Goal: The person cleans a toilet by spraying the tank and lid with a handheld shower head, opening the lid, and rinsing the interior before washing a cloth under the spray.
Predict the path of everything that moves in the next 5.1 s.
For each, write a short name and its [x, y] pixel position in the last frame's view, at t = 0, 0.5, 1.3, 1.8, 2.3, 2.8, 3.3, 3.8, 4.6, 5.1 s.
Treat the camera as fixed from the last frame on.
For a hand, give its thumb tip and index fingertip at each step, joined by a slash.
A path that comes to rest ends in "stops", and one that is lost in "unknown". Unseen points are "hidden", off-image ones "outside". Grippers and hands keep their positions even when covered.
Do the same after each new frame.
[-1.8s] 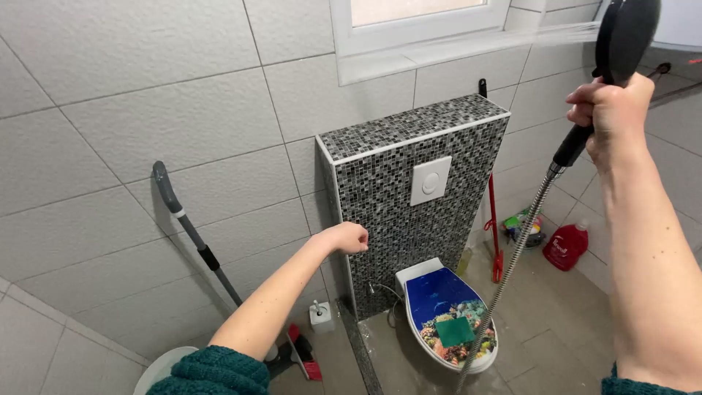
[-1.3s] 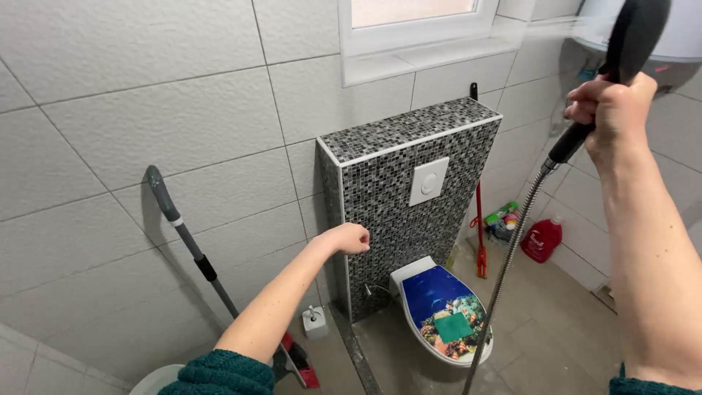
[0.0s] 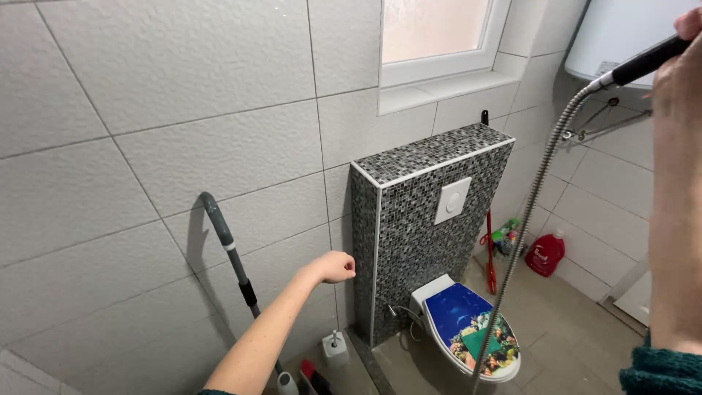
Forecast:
black handheld shower head: [658, 57] [660, 83] [680, 79] [648, 98] [624, 113] [596, 124] [584, 122] [568, 131] [491, 140] [426, 149]
left hand: [353, 273]/[351, 276] [370, 284]/[367, 285] [374, 292]/[372, 294] [374, 294]/[374, 295] [379, 296]/[377, 297] [379, 296]/[378, 297] [373, 295]/[372, 296] [369, 294]/[369, 296] [364, 278]/[364, 281] [447, 217]/[442, 202]
right hand: [695, 13]/[699, 28] outside/[695, 32] [638, 89]/[662, 81] [612, 112]/[628, 116] [587, 136]/[621, 143] [569, 150]/[589, 154] [555, 152]/[583, 156] [539, 157]/[567, 165] [487, 164]/[487, 160] [426, 169]/[429, 166]

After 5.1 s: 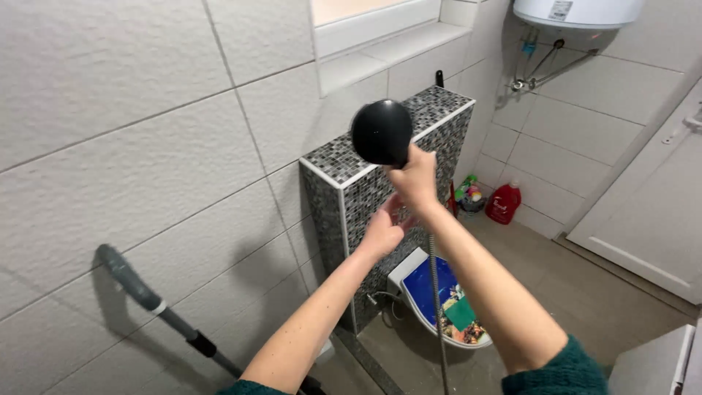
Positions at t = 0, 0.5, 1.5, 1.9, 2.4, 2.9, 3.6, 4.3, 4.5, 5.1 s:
black handheld shower head: [386, 140] [372, 136] [411, 88] [401, 88] [387, 111] [363, 120] [400, 65] [412, 48] [380, 69] [359, 83]
gray spray mop: [202, 345] [202, 345] [202, 345] [264, 297] [300, 269] [300, 279] stops
left hand: [422, 217]/[412, 197] [413, 195]/[411, 184] [309, 200]/[304, 190] [293, 217]/[289, 211] [331, 221]/[331, 222] [335, 217]/[335, 218] [342, 199]/[338, 182] stops
right hand: [390, 165]/[393, 161] [376, 158]/[386, 157] [402, 115]/[408, 121] [391, 116]/[395, 123] [390, 135]/[393, 136] [374, 142]/[378, 143] [386, 99]/[393, 97] [402, 81]/[405, 82] [380, 99]/[382, 102] [369, 110]/[373, 114]

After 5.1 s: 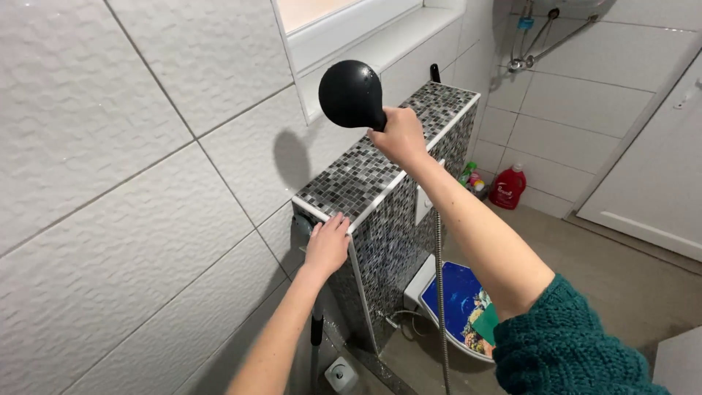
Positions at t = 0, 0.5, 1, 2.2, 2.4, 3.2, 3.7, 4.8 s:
black handheld shower head: [356, 101] [373, 87] [397, 65] [394, 59] [396, 58] [450, 50] [472, 79] [502, 172]
left hand: [348, 237]/[348, 220] [362, 207]/[358, 202] [387, 189]/[379, 177] [394, 193]/[390, 172] [393, 193]/[390, 172] [396, 191]/[392, 172] [388, 158]/[382, 156] [342, 237]/[343, 225]
right hand: [374, 131]/[379, 136] [394, 114]/[394, 116] [414, 90]/[417, 92] [406, 82]/[418, 83] [408, 82]/[420, 83] [458, 81]/[460, 84] [473, 115]/[479, 117] [507, 211]/[527, 214]

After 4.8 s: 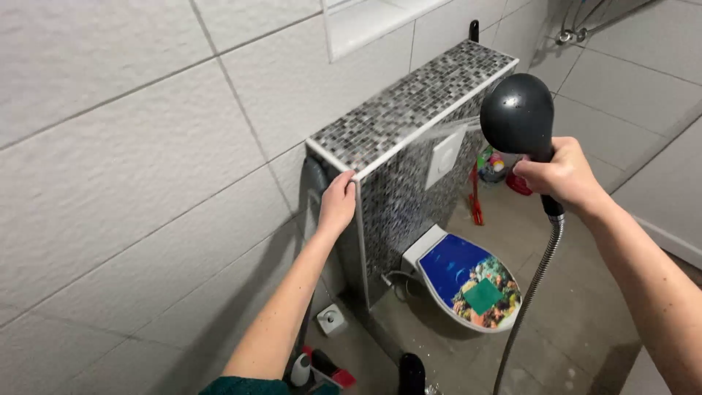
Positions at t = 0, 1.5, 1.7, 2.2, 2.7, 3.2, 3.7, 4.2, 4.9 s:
black handheld shower head: [524, 129] [399, 223] [398, 237] [392, 257] [386, 271] [378, 285] [369, 305] [367, 314] [405, 305]
left hand: [351, 182]/[354, 172] [335, 286]/[340, 273] [331, 292]/[338, 281] [331, 309]/[337, 300] [322, 328]/[329, 318] [319, 336]/[326, 326] [313, 349]/[319, 338] [315, 354]/[322, 344] [324, 351]/[330, 342]
right hand: [521, 171]/[541, 175] [416, 261]/[419, 266] [417, 273]/[421, 277] [412, 287]/[418, 291] [402, 298]/[407, 298] [393, 314]/[398, 312] [383, 331]/[386, 328] [383, 341]/[387, 339] [410, 333]/[416, 333]

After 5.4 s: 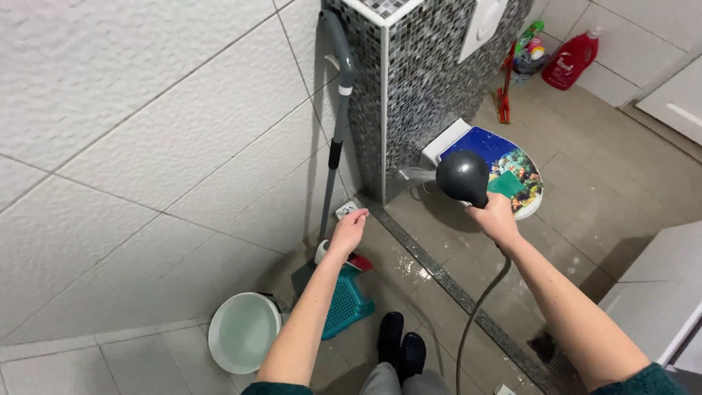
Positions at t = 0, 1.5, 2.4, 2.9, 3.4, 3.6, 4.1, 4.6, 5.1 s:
black handheld shower head: [466, 182] [565, 157] outside outside outside outside [696, 78] [679, 93] outside
left hand: [362, 217]/[367, 212] [389, 204]/[395, 198] [417, 188]/[422, 184] [423, 179]/[429, 175] [421, 178]/[427, 175] [424, 180]/[430, 178] [441, 181]/[446, 179] [463, 181]/[466, 181] [476, 163]/[476, 163]
right hand: [471, 211]/[476, 211] [542, 180]/[549, 190] [664, 122]/[681, 140] outside [694, 84]/outside [667, 101]/[699, 107] [654, 115]/[666, 117] [646, 125]/[659, 125] outside

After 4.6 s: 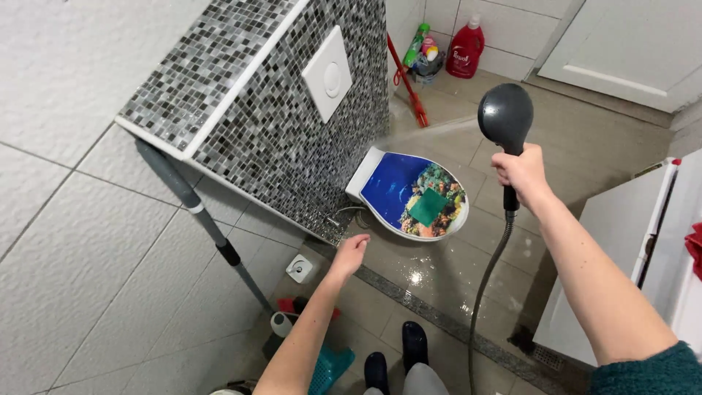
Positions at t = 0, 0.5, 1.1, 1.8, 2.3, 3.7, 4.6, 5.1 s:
black handheld shower head: [508, 129] [564, 76] outside outside outside outside outside outside
left hand: [363, 243]/[369, 238] [371, 219]/[374, 215] [391, 131]/[393, 128] outside outside outside outside outside
right hand: [493, 163]/[501, 163] [542, 113]/[552, 112] outside outside outside outside outside outside

